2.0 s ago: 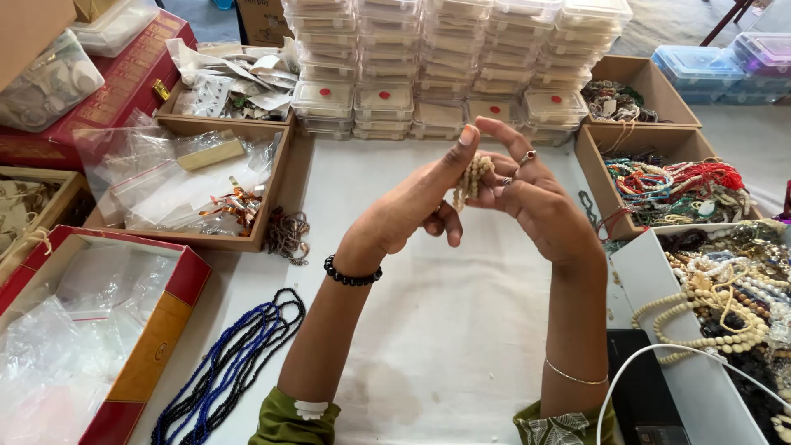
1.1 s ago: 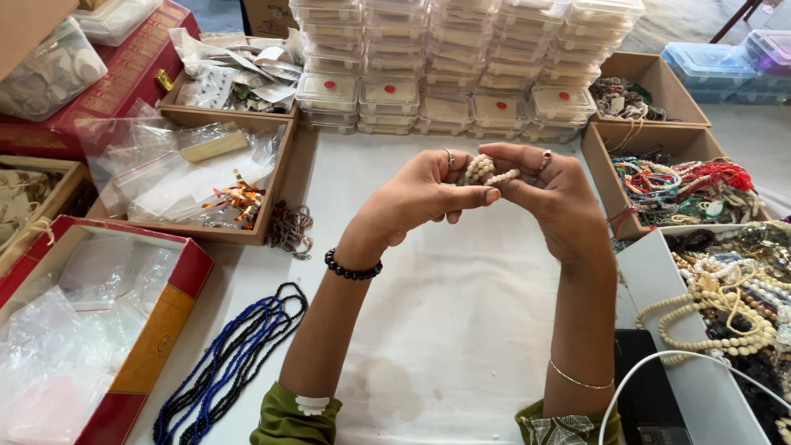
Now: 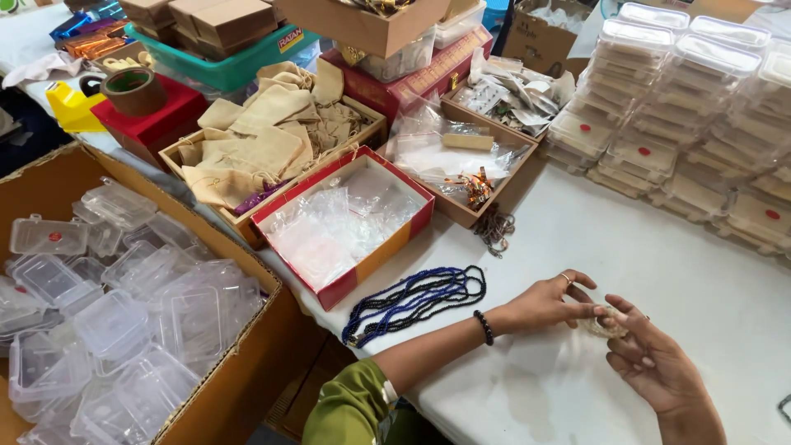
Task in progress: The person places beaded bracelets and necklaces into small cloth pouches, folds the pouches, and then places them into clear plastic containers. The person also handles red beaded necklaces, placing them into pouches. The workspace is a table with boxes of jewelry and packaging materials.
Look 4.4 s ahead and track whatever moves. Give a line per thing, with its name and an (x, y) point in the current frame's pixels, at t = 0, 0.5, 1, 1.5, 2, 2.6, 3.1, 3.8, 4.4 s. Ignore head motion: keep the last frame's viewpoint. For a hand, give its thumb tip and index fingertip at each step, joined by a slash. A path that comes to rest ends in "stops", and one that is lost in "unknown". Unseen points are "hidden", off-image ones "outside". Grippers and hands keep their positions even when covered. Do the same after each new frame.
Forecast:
cream beaded strand: (603, 323) (613, 336) (618, 338) (645, 329) (659, 329) hidden hidden hidden (665, 333)
beige cloth drawstring pouch: hidden hidden hidden (373, 94) (569, 261) (583, 272) (575, 276) (584, 305) (590, 352)
left hand: (599, 310)/(592, 288) (395, 151)/(379, 138) (312, 126)/(294, 132) (379, 131)/(379, 129) (556, 312)/(562, 302) (567, 290)/(572, 285) (600, 318)/(605, 307) (588, 337)/(625, 278) (585, 382)/(618, 360)
right hand: (625, 321)/(612, 302) (624, 321)/(608, 312) (635, 320)/(615, 315) (669, 318)/(646, 306) (671, 318)/(656, 307) (619, 326)/(600, 305) (602, 343)/(596, 337) (606, 343)/(604, 339) (716, 350)/(689, 321)

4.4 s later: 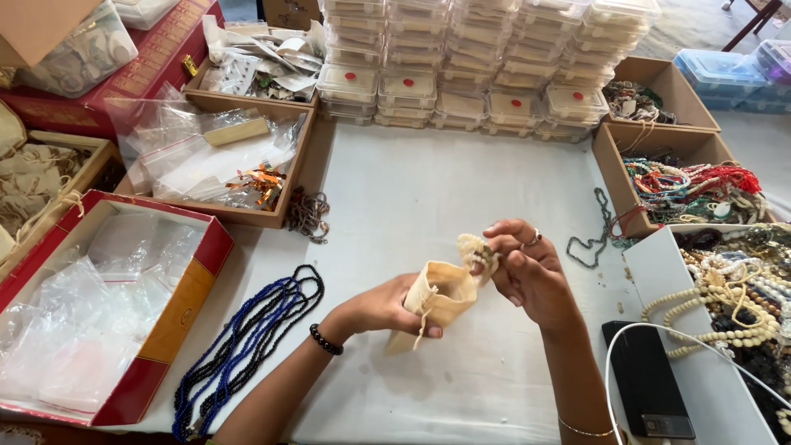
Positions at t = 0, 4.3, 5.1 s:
beige cloth drawstring pouch: (435, 300) (442, 261) (434, 252)
left hand: (438, 335)/(460, 292) (462, 322)/(454, 301) (429, 218)/(411, 194)
right hand: (514, 253)/(491, 234) outside (494, 265)/(489, 259)

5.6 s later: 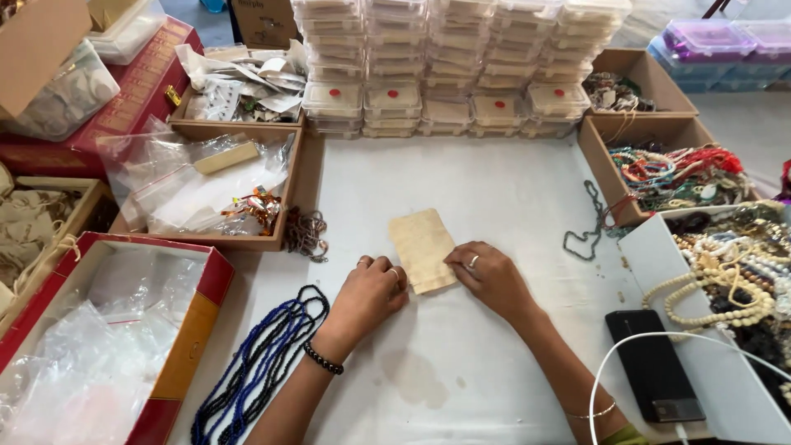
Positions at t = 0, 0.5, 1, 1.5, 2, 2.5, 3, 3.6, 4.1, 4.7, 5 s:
beige cloth drawstring pouch: (424, 250) (419, 239) (425, 245) (429, 250) (440, 260) (457, 309) (439, 258) (445, 269) (453, 267) (441, 262) (441, 264)
left hand: (402, 299)/(396, 287) (419, 278)/(424, 272) (425, 281)/(414, 286) (433, 287)/(424, 276) (425, 265)/(422, 267) (440, 290)/(441, 275) (424, 280)/(423, 269) (424, 270)/(415, 265) (448, 297)/(446, 268) (437, 282)/(431, 252) (419, 280)/(413, 251)
right hand: (454, 264)/(451, 256) (436, 268)/(437, 251) (454, 274)/(443, 261) (457, 271)/(457, 265) (462, 251)/(462, 257) (487, 288)/(478, 278) (468, 269)/(464, 263) (461, 251)/(465, 247) (462, 252)/(470, 251) (454, 269)/(456, 254) (457, 267)/(466, 255)

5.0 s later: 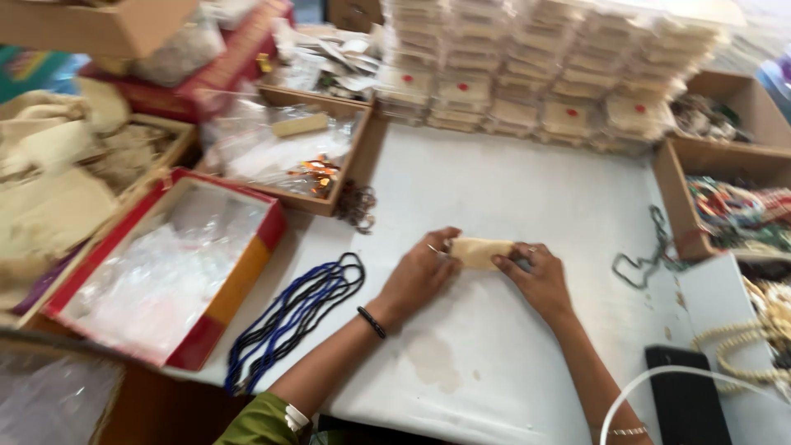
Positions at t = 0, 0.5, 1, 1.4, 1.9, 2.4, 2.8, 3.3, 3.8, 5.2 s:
beige cloth drawstring pouch: (480, 253) (499, 246) (517, 243) (537, 233) (537, 236) (537, 239) (513, 246) (539, 236) (521, 238) (492, 253)
clear plastic hinged container: hidden hidden hidden hidden hidden outside (380, 280) (475, 241) (481, 246) (485, 245)
left hand: (455, 263)/(454, 234) (122, 311)/(121, 292) outside outside outside outside (355, 306)/(362, 294) (483, 276)/(486, 247) (475, 277)/(482, 241) (481, 280)/(486, 255)
right hand: (496, 259)/(507, 250) (511, 253)/(525, 247) (528, 249)/(541, 249) (537, 237)/(546, 241) unknown

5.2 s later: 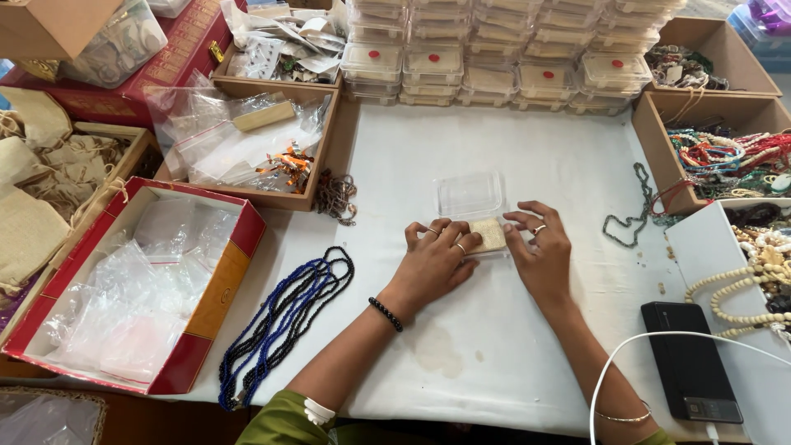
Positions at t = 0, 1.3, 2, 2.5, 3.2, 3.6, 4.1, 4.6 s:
left hand: (473, 264)/(475, 239) (422, 253)/(437, 232) (399, 241)/(439, 228) (410, 249)/(445, 232) (441, 258)/(440, 237) (441, 258)/(440, 235) (444, 264)/(437, 227) (446, 263)/(438, 226)
right hand: (507, 225)/(505, 218) (542, 211)/(500, 229) (530, 212)/(505, 220) (500, 227)/(500, 226) (498, 229)/(498, 222) (499, 229)/(498, 224) (498, 260)/(490, 223) (496, 272)/(489, 221)

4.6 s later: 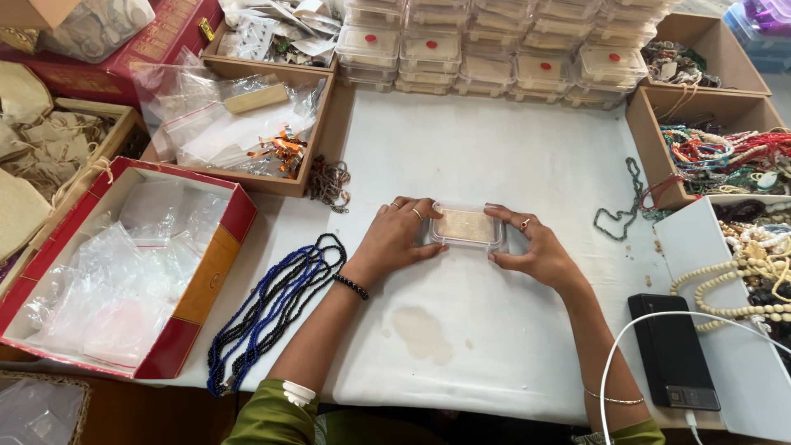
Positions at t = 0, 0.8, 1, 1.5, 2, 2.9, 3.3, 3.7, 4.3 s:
beige cloth drawstring pouch: (467, 226) (467, 227) (466, 227) (466, 228) (467, 227) (483, 183) (493, 68) (491, 58) (495, 52)
clear plastic hinged container: (467, 227) (467, 228) (466, 228) (466, 229) (467, 228) (484, 184) (493, 70) (490, 60) (495, 54)
left hand: (443, 252)/(436, 215) (442, 251)/(435, 215) (442, 251)/(435, 215) (443, 251)/(435, 216) (444, 254)/(453, 219) (456, 253)/(460, 201) (456, 253)/(461, 203) (455, 250)/(462, 204) (455, 249)/(458, 195)
right hand: (493, 261)/(487, 210) (493, 263)/(487, 212) (490, 260)/(487, 211) (485, 261)/(485, 211) (484, 267)/(486, 212) (498, 207)/(511, 173) (515, 88)/(523, 65) (494, 79)/(519, 53) (470, 93)/(487, 86)

